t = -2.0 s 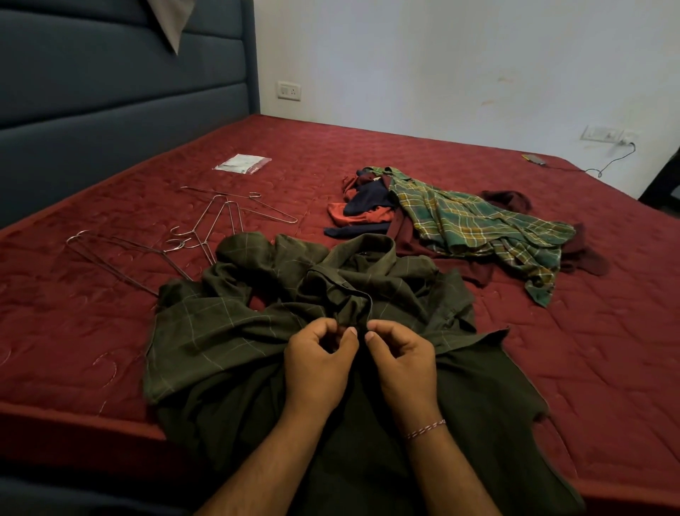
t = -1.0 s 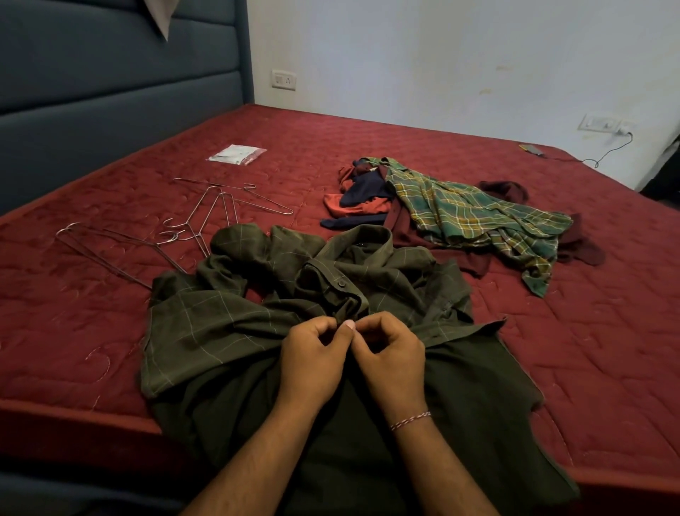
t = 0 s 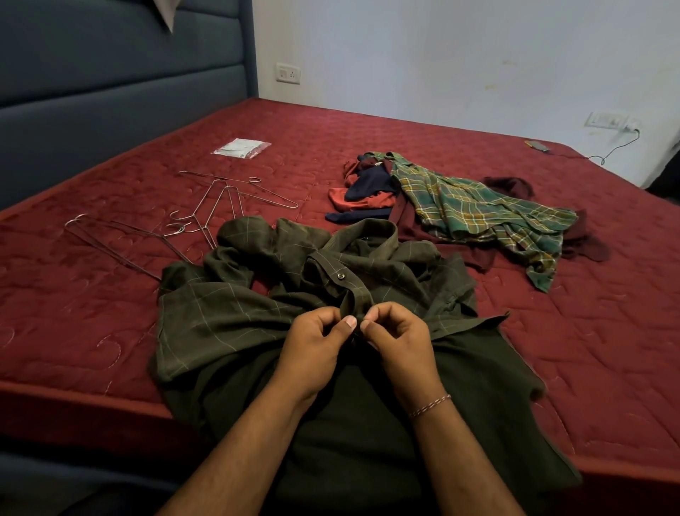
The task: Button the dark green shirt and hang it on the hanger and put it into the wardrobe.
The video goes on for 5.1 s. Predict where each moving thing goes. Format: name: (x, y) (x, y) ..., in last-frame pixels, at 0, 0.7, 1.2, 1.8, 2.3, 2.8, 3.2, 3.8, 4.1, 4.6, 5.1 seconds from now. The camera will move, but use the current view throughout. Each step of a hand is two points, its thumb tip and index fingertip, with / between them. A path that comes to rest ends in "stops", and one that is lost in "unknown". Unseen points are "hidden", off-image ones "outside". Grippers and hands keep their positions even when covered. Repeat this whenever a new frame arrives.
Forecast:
dark green checked shirt: (351, 340) (353, 331) (362, 325) (358, 313) (348, 323) (347, 325) (344, 327) (345, 330) (345, 332) (348, 334) (345, 328)
left hand: (352, 317)/(358, 332) (322, 265)/(323, 286) (342, 246)/(334, 243) (369, 289)/(363, 290) (362, 308)/(363, 304) (359, 306)/(360, 305) (352, 302)/(357, 303) (349, 306)/(349, 304) (351, 309)/(351, 308) (349, 309)/(350, 309) (348, 307)/(358, 311)
right hand: (362, 326)/(364, 326) (371, 310)/(371, 306) (431, 205)/(441, 216) (372, 285)/(370, 293) (370, 309)/(376, 313) (365, 311)/(367, 311) (363, 312)/(364, 308) (364, 314)/(365, 309) (363, 315)/(364, 308) (361, 317)/(360, 305) (354, 318)/(355, 302)

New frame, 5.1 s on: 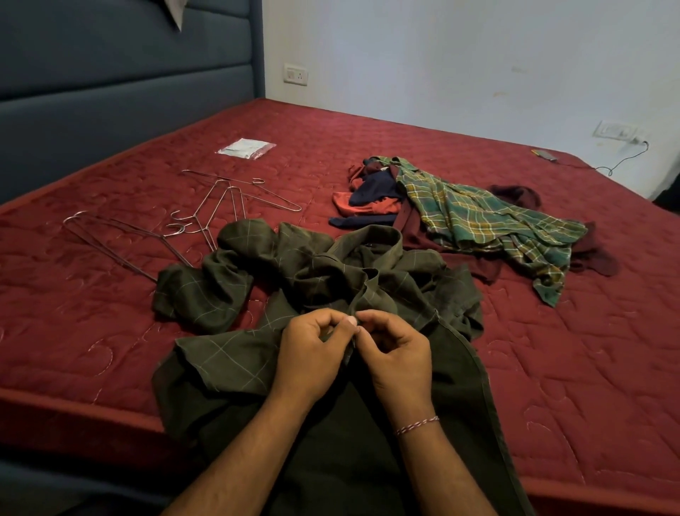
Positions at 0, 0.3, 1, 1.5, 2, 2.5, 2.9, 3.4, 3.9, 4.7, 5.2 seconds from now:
dark green checked shirt: (346, 340) (343, 340) (340, 345) (339, 344) (336, 345) (354, 334) (365, 331) (355, 351) (347, 351) (348, 342) (344, 345)
left hand: (350, 319)/(360, 323) (343, 318)/(355, 325) (343, 321)/(352, 327) (342, 321)/(352, 326) (340, 319)/(352, 330) (336, 267)/(358, 267) (374, 321)/(350, 283) (315, 314)/(340, 318) (344, 342)/(351, 329) (342, 318)/(347, 313) (342, 320)/(341, 315)
right hand: (355, 330)/(358, 314) (358, 332)/(359, 318) (350, 335)/(354, 318) (346, 337)/(349, 324) (352, 332)/(350, 320) (387, 293)/(390, 296) (413, 295)/(420, 309) (394, 336)/(392, 339) (362, 329)/(356, 335) (361, 315)/(354, 313) (354, 321)/(351, 315)

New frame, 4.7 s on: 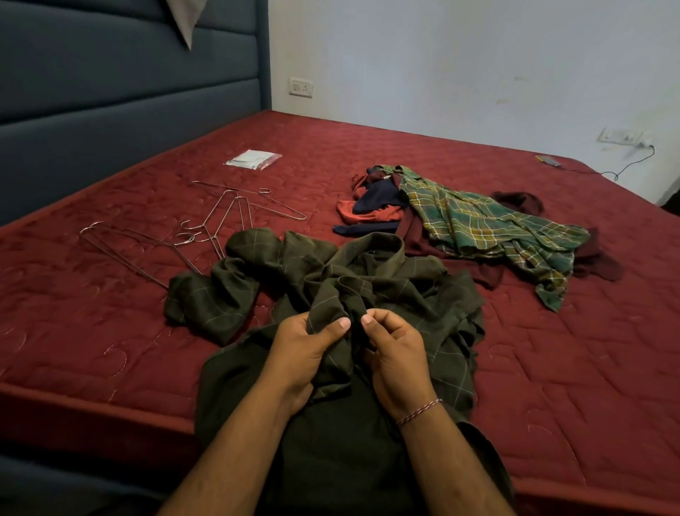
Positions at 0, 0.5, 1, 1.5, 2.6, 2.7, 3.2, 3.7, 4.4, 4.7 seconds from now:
dark green checked shirt: (351, 346) (347, 350) (346, 355) (346, 359) (340, 365) (339, 366) (339, 366) (339, 365) (331, 369) (341, 374)
left hand: (345, 323)/(350, 318) (345, 325)/(344, 320) (339, 326)/(342, 321) (341, 330)/(349, 323) (344, 329)/(355, 334) (343, 330)/(352, 330) (335, 329)/(347, 327) (319, 318)/(329, 322) (282, 314)/(275, 297) (341, 357)/(314, 326)
right hand: (364, 320)/(357, 318) (357, 325)/(354, 319) (354, 333)/(351, 322) (353, 333)/(351, 321) (347, 337)/(349, 333) (346, 338)/(348, 333) (346, 335)/(349, 329) (355, 341)/(351, 327) (359, 327)/(350, 330) (358, 332)/(352, 330)

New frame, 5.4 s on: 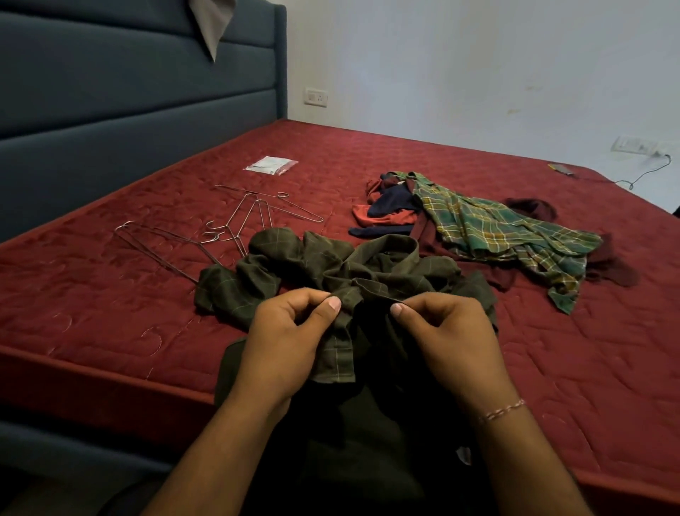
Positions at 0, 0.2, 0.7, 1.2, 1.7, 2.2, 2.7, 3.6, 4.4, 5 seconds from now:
dark green checked shirt: (363, 351) (364, 353) (362, 355) (358, 347) (366, 359) (352, 372) (355, 370) (354, 363) (354, 353) (352, 359)
metal wire hanger: (175, 251) (175, 251) (175, 251) (175, 251) (175, 251) (175, 251) (176, 246) (212, 263) (259, 212) (273, 229)
left hand: (335, 301)/(347, 306) (341, 317)/(353, 322) (325, 327)/(343, 333) (363, 451)/(359, 453) (354, 339)/(348, 338) (297, 256)/(309, 254) (208, 274)/(173, 268) (218, 278)/(215, 258) (225, 209)/(220, 227) (244, 269)/(248, 269)
right hand: (397, 305)/(393, 315) (393, 320)/(384, 342) (398, 338)/(394, 338) (381, 331)/(387, 282) (379, 324)/(384, 341) (375, 311)/(387, 286) (371, 313)/(389, 286) (373, 313)/(388, 287) (376, 310)/(397, 280) (375, 311)/(394, 282)

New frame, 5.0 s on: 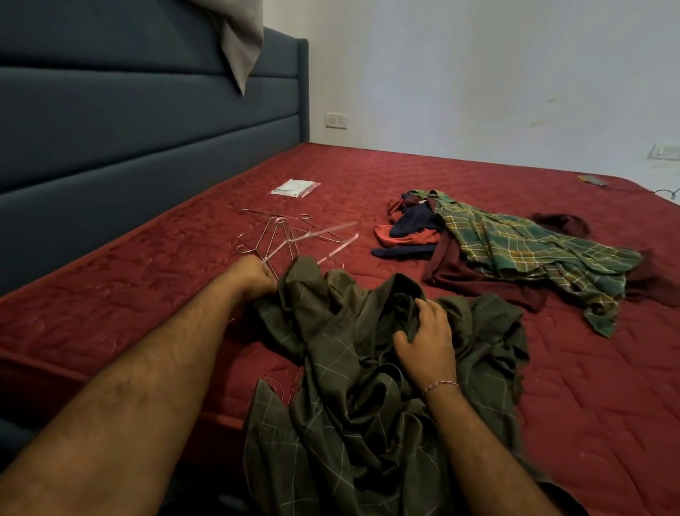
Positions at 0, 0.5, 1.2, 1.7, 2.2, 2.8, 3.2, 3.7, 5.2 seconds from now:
dark green checked shirt: (377, 383) (376, 379) (382, 382) (403, 387) (399, 392) (399, 385) (399, 382) (395, 379) (389, 383)
metal wire hanger: (297, 253) (340, 240) (382, 292) (446, 293) (431, 315) (461, 292) (464, 310) (406, 305) (401, 309)
left hand: (270, 292)/(274, 292) (324, 277)/(327, 277) (333, 302)/(336, 307) (392, 277)/(380, 245) (383, 327)/(359, 339) (339, 275)/(344, 280) (336, 267)/(342, 263) (369, 310)/(386, 293) (388, 303)/(385, 302)
right hand: (399, 334)/(418, 304) (403, 329)/(423, 300) (432, 301)/(437, 270) (470, 284)/(461, 293) (446, 297)/(444, 310) (478, 280)/(474, 296) (479, 302)/(485, 316) (410, 293)/(419, 277) (410, 316)/(414, 311)

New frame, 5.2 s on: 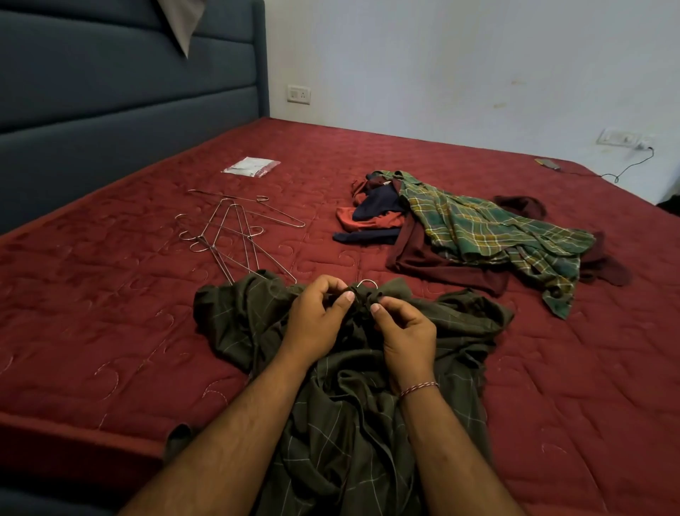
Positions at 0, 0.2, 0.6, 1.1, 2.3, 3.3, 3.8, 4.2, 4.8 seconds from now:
dark green checked shirt: (351, 383) (352, 388) (351, 390) (349, 391) (350, 393) (351, 386) (360, 378) (357, 381) (396, 194)
metal wire hanger: (363, 300) (363, 300) (363, 300) (363, 300) (363, 300) (363, 300) (364, 297) (374, 294) (435, 57)
left hand: (349, 295)/(346, 294) (362, 315)/(357, 308) (354, 304)/(356, 302) (357, 307)/(356, 305) (349, 316)/(341, 336) (358, 322)/(360, 309) (356, 321)/(357, 311) (356, 280)/(342, 288) (401, 63)/(363, 61)
right hand: (373, 308)/(377, 303) (372, 310)/(374, 306) (368, 312)/(371, 306) (364, 314)/(368, 305) (355, 326)/(355, 322) (372, 325)/(368, 321) (363, 284)/(371, 274) (377, 268)/(379, 275) (451, 50)/(445, 63)

